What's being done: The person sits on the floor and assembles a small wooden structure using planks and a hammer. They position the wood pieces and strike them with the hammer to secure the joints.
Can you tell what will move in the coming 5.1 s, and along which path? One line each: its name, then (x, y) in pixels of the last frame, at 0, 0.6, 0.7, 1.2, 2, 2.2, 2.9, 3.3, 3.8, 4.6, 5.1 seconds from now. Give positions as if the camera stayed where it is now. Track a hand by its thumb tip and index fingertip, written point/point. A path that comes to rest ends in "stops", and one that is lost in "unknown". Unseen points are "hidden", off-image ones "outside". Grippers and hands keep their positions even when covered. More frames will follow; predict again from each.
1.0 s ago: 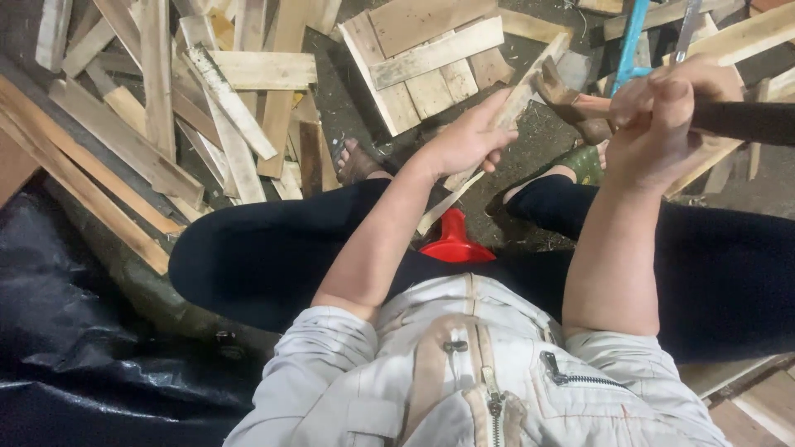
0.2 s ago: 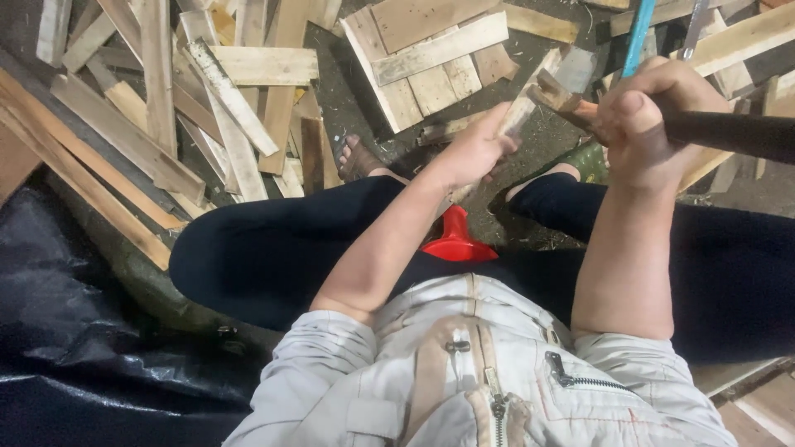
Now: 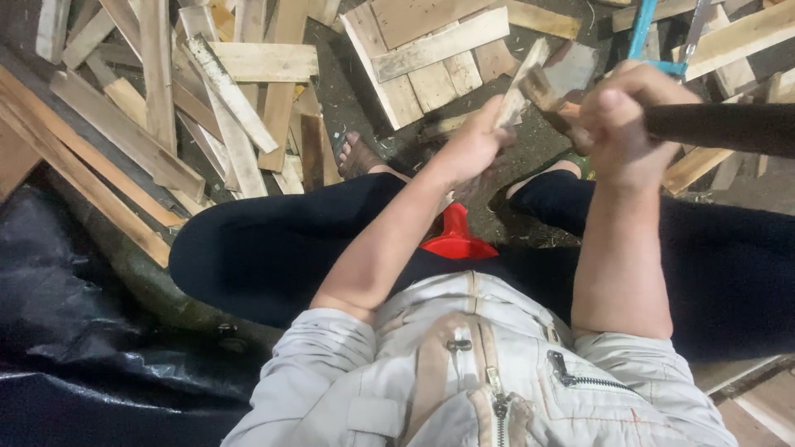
claw hammer with wooden handle and dark grip: (634, 120) (673, 107) (674, 111) (646, 118) (589, 101) (598, 99) (578, 137) (594, 111) (541, 126) (527, 129) (531, 127)
short narrow wooden slat: (509, 106) (461, 77) (466, 76) (470, 81) (457, 77) (460, 78) (466, 80) (468, 77) (466, 86) (471, 84) (473, 79)
left hand: (502, 133)/(519, 111) (450, 95)/(455, 59) (455, 96)/(464, 63) (468, 95)/(470, 62) (454, 80)/(460, 47) (459, 83)/(463, 48) (466, 84)/(468, 58) (472, 84)/(469, 57) (472, 91)/(470, 61) (468, 95)/(472, 67) (471, 86)/(472, 58)
right hand: (606, 91)/(600, 116) (693, 60)/(690, 76) (692, 65)/(684, 85) (669, 93)/(642, 101) (606, 90)/(588, 76) (589, 79)/(580, 61) (580, 118)/(585, 120) (573, 127)/(657, 69) (539, 146)/(543, 107) (526, 154)/(529, 110) (529, 152)/(537, 103)

